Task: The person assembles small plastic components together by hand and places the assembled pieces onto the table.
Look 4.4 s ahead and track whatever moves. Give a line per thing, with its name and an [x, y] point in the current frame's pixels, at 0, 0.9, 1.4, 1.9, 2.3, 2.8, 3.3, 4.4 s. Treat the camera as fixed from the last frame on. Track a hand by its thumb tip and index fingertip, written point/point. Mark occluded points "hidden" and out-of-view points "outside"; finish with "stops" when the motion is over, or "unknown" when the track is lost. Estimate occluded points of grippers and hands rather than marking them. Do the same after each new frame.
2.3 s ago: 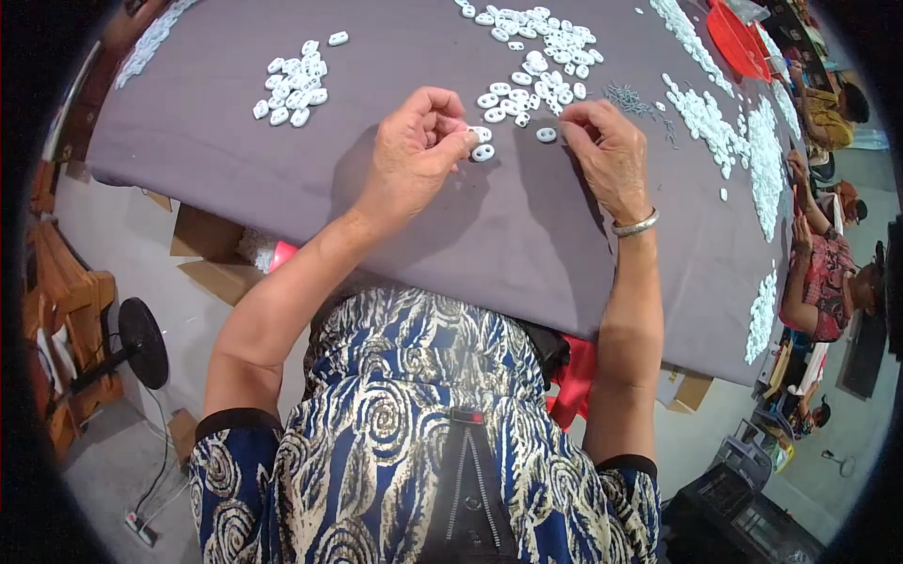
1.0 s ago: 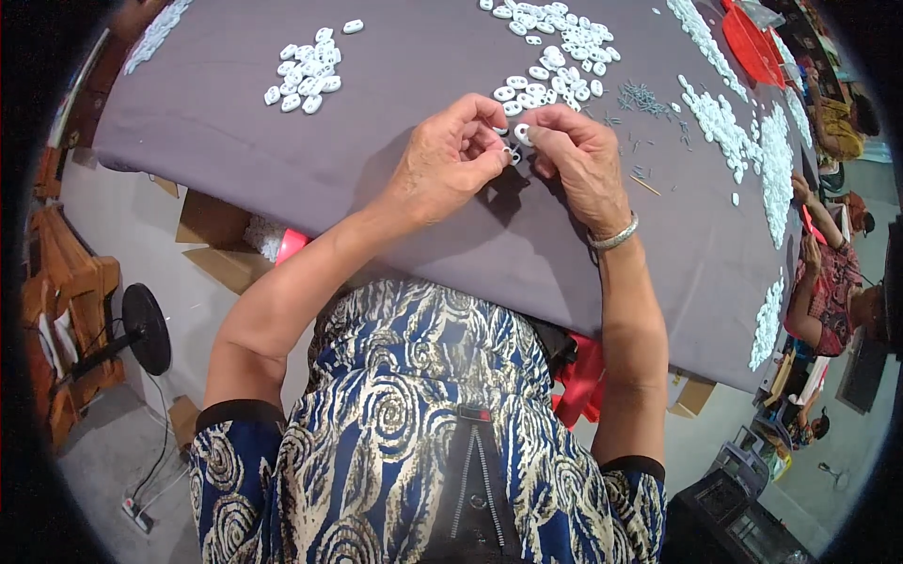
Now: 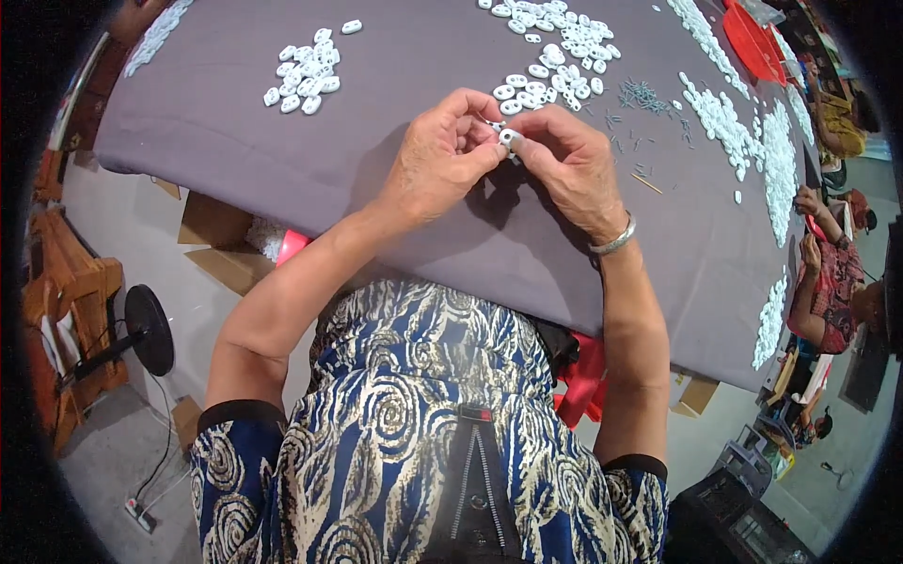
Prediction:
white oval two-hole plastic shell: [509, 138] [512, 144] [511, 160] [463, 164] [459, 154] [460, 153] [456, 146] [498, 147]
left hand: [502, 146]/[501, 119] [504, 144]/[502, 117] [503, 152]/[508, 134] [454, 110]/[512, 132] [441, 97]/[490, 125] [447, 95]/[485, 130] [450, 90]/[482, 122] [473, 114]/[499, 125]
right hand: [519, 141]/[511, 131] [506, 161]/[507, 127] [488, 172]/[509, 155] [453, 178]/[465, 164] [450, 168]/[463, 160] [456, 169]/[465, 158] [446, 163]/[464, 154] [468, 167]/[500, 150]

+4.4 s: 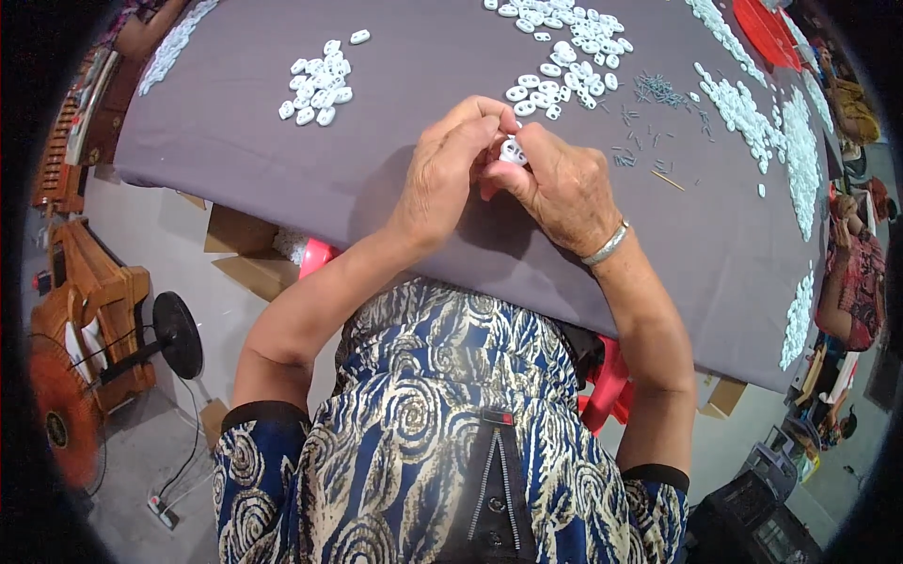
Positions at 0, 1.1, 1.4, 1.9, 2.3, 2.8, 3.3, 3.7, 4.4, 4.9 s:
white oval two-hole plastic shell: [512, 149] [366, 88] stops
small white plastic plunger insert: hidden [553, 113] [549, 110] [540, 117] [531, 124] [519, 133] [523, 137] [523, 133] [511, 140] [529, 156]
left hand: [485, 117]/[513, 128] [486, 128]/[487, 108] [506, 150]/[515, 127] [513, 148]/[530, 120] [509, 151]/[534, 132] [508, 134]/[501, 107] [509, 125]/[512, 107] [511, 130]/[514, 107] [504, 142]/[508, 107] [520, 152]/[519, 118]
right hand: [484, 171]/[516, 152] [589, 102]/[592, 96] [560, 111]/[565, 103] [542, 125]/[537, 123] [536, 126]/[524, 135] [529, 130]/[521, 135] [531, 126]/[516, 125] [532, 128]/[530, 138] [515, 144]/[518, 150] [627, 140]/[632, 135]

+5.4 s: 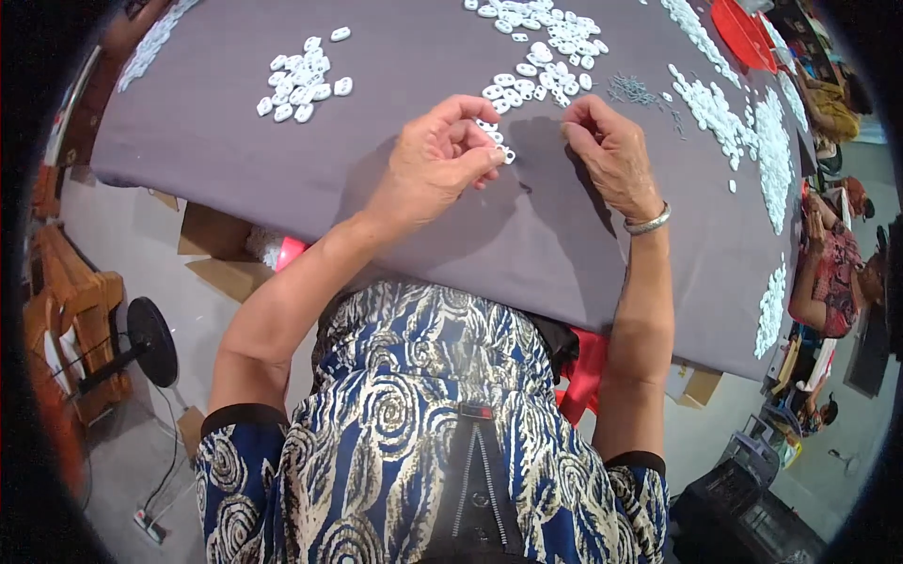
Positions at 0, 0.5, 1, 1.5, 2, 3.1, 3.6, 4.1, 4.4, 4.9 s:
white oval two-hole plastic shell: [495, 137] [495, 137] [495, 137] hidden hidden [484, 144] [512, 142] [514, 132] [507, 139] [511, 125]
small white plastic plunger insert: [506, 155] [502, 154] [504, 150] [499, 147] [493, 141] [461, 106] [466, 115] [470, 117] [491, 140] [499, 152]
tiny metal spring: [563, 125] [506, 141] [500, 136] [497, 135] [492, 133] [461, 95] [474, 108] [487, 121] [495, 130] [501, 141]
left hand: [499, 151]/[498, 123] [497, 151]/[496, 125] [494, 148]/[492, 121] [491, 145]/[489, 118] [487, 139]/[482, 116] [455, 105]/[446, 85] [465, 114]/[459, 97] [467, 118]/[461, 100] [483, 137]/[481, 116] [491, 149]/[491, 128]
right hand: [570, 127]/[575, 128] [517, 133]/[509, 134] [511, 128]/[505, 135] [506, 128]/[499, 135] [500, 127]/[493, 133] [493, 144]/[498, 133] [515, 141]/[516, 128] [528, 135]/[530, 124] [517, 143]/[519, 127] [516, 125]/[514, 122]

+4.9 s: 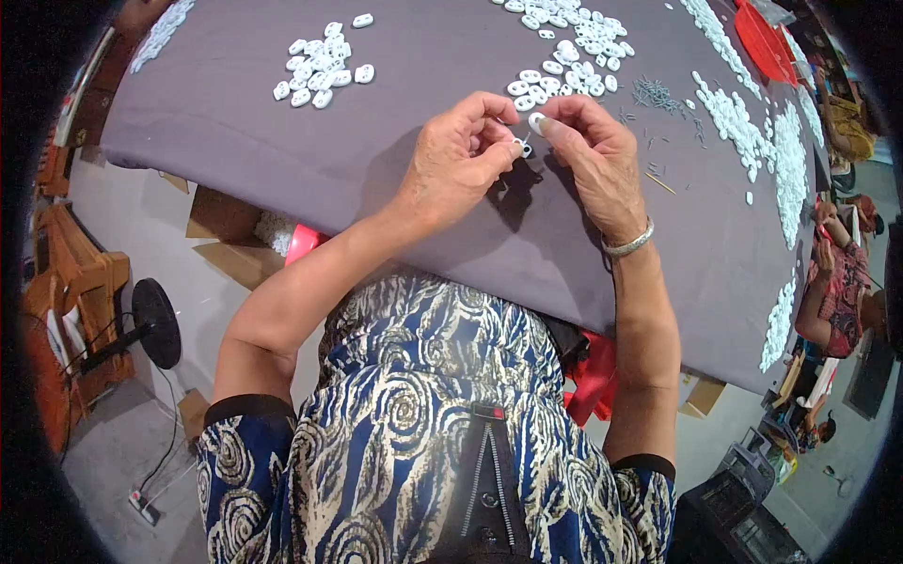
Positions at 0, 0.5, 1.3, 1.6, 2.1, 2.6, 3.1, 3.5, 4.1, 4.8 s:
white oval two-hole plastic shell: [538, 123] [531, 129] [521, 137] [525, 134] [526, 143] [534, 142] [537, 144] [528, 135] stops
left hand: [516, 146]/[516, 125] [515, 148]/[516, 127] [512, 145]/[515, 120] [510, 142]/[514, 119] [508, 132]/[517, 121] [506, 129]/[511, 121] [513, 138]/[516, 121] [513, 130]/[513, 114] [508, 130]/[506, 114] [507, 127]/[498, 113]
right hand: [543, 123]/[540, 120] [542, 129]/[535, 125] [530, 138]/[530, 136] [525, 153]/[531, 134] [526, 155]/[529, 131] [521, 149]/[525, 119] [520, 159]/[536, 118] [531, 148]/[535, 116] [526, 141]/[529, 123] [513, 150]/[522, 116]

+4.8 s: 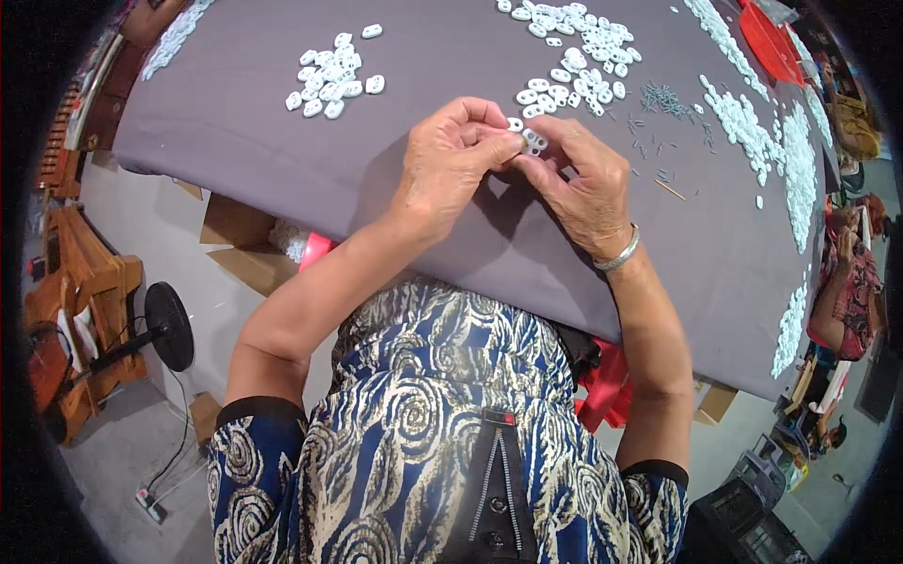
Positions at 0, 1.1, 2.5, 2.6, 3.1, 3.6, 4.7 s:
white oval two-hole plastic shell: [533, 141] [530, 151] hidden hidden hidden hidden [375, 94]
left hand: [516, 136]/[507, 122] [517, 144]/[510, 122] [496, 126]/[516, 151] [493, 122]/[513, 149] [493, 108]/[510, 136] [506, 110]/[511, 121] [473, 104]/[467, 90]
right hand: [522, 159]/[530, 125] [515, 164]/[522, 135] [476, 183]/[486, 172] [476, 183]/[487, 173] [489, 176]/[493, 164] [483, 162]/[495, 154] [570, 116]/[580, 109]

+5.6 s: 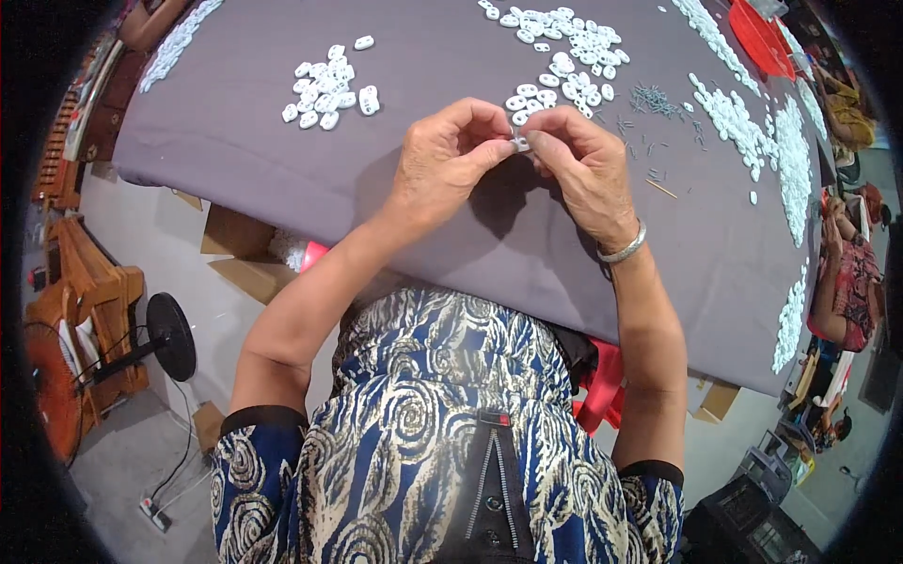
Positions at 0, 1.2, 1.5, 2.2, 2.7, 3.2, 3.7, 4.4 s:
small white plastic plunger insert: [519, 144] [499, 138] [505, 133] [524, 162] [528, 160] [525, 155] [527, 157] [517, 155]
tiny metal spring: hidden hidden hidden [622, 170] [583, 148] [529, 145] [522, 143] [514, 144]
left hand: [509, 145]/[508, 130] [495, 144]/[499, 123] [497, 142]/[501, 123] [518, 159]/[526, 143] [519, 159]/[523, 137] [514, 151]/[515, 128] stops
right hand: [533, 136]/[526, 133] [510, 139]/[509, 147] [513, 141]/[512, 147] [634, 169]/[638, 165] [590, 142]/[587, 145] [534, 135]/[526, 140] [531, 135]/[527, 145] [525, 138]/[524, 144]

